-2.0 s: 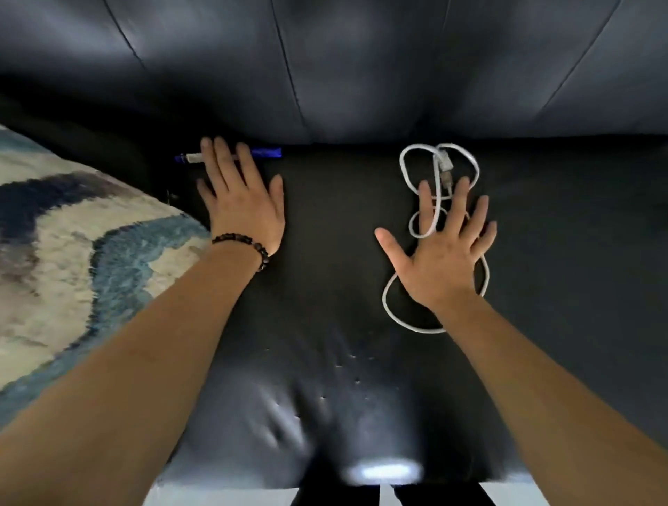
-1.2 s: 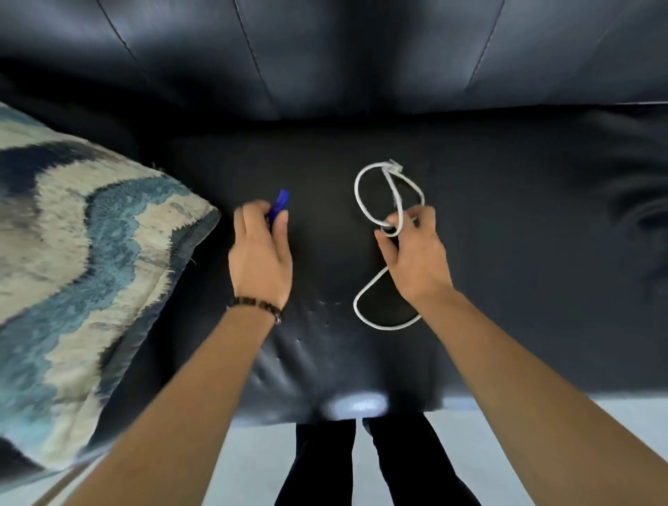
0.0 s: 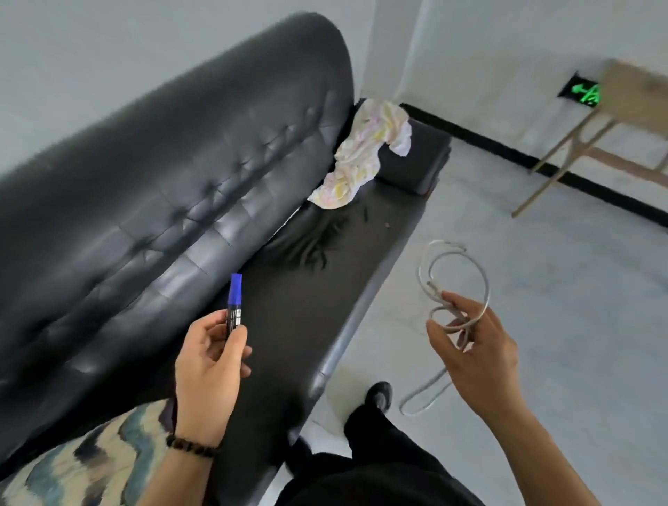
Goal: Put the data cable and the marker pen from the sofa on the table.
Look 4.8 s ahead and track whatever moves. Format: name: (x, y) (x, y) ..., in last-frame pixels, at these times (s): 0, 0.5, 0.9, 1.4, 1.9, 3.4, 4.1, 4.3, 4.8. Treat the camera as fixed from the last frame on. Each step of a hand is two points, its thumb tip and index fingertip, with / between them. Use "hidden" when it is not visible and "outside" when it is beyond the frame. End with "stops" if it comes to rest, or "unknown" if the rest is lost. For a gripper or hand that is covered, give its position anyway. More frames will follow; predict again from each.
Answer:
blue marker pen: (234, 317) (563, 320) outside outside outside outside outside outside outside
white data cable: (452, 308) outside outside outside outside outside outside stops
left hand: (240, 329)/(234, 316) (558, 335)/(556, 319) outside outside outside outside outside outside outside
right hand: (427, 329)/(438, 303) outside outside outside outside outside outside outside outside

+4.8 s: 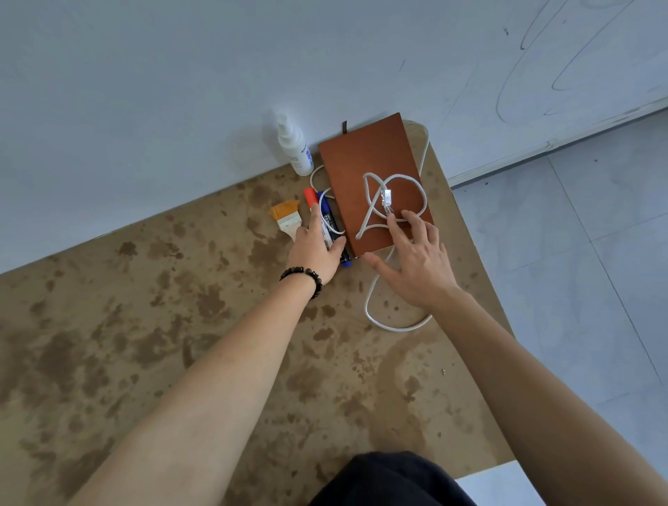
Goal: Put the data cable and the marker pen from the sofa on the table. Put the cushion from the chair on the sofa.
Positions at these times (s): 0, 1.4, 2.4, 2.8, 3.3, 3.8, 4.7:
left hand: (343, 236)/(314, 196) outside unknown
right hand: (368, 253)/(393, 214) outside outside outside unknown

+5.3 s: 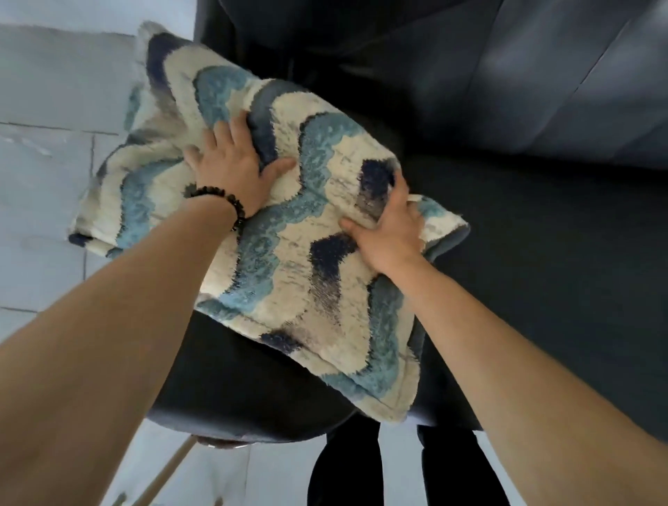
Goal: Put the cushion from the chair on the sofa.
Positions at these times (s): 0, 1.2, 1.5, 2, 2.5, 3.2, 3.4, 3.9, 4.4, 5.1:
wavy-striped cushion: (269, 219) (550, 136) (526, 138) stops
left hand: (294, 155)/(235, 111) (495, 166)/(442, 90) (473, 202)/(437, 158) unknown
right hand: (340, 215)/(397, 165) (642, 218)/outside (597, 234)/(638, 194) unknown

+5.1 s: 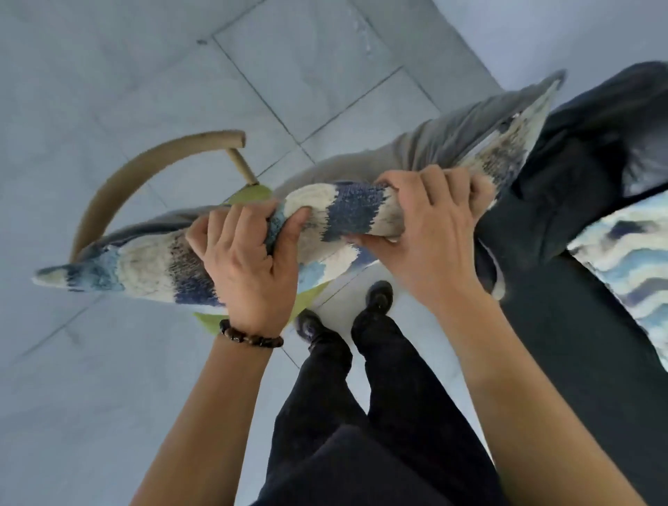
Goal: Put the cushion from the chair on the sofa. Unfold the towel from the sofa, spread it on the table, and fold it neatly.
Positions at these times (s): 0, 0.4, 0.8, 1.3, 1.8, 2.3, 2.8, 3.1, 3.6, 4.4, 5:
wavy-striped cushion: (329, 224) (605, 348) outside outside outside outside outside outside outside outside outside
left hand: (295, 205)/(276, 216) outside outside outside outside outside outside outside outside outside outside
right hand: (349, 232)/(390, 184) outside outside outside outside outside outside outside outside outside outside

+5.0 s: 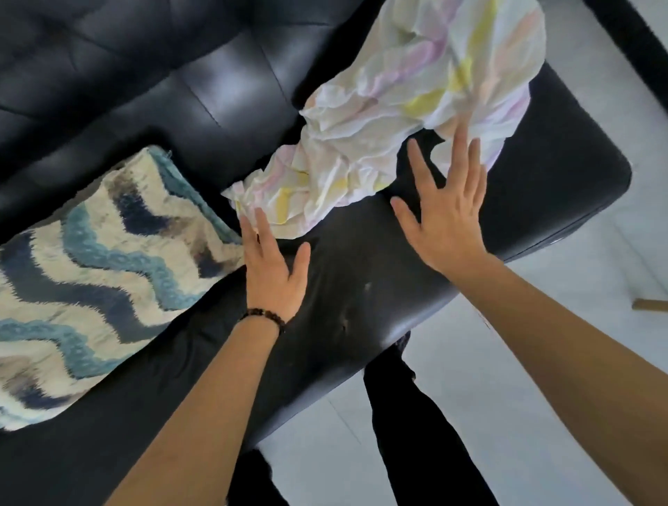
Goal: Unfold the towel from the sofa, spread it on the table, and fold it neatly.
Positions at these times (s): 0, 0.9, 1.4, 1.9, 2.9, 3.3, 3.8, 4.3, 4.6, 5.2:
white towel with pastel stripes: (397, 104) (384, 151) (191, 436) hidden hidden hidden hidden hidden hidden hidden
left hand: (306, 245)/(256, 210) (324, 276)/(327, 280) outside unknown
right hand: (397, 196)/(417, 145) (396, 215)/(378, 169) (233, 459)/(225, 429) unknown

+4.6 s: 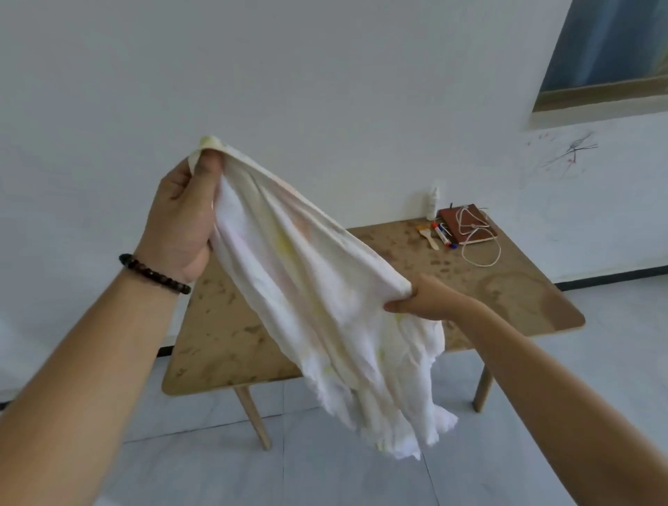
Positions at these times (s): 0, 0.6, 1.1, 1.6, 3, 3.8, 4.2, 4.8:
white towel with pastel stripes: (334, 303) (313, 285) (249, 347) (259, 321) (287, 243) (265, 201) (255, 181) (292, 301)
left hand: (215, 145)/(237, 164) (239, 272)/(240, 282) (231, 271)/(222, 286) (257, 330)/(256, 306) (166, 186)/(150, 194) unknown
right hand: (385, 311)/(399, 306) (437, 158)/(415, 147) (301, 307)/(310, 273) (282, 255)/(262, 259) (404, 152)/(423, 151) unknown

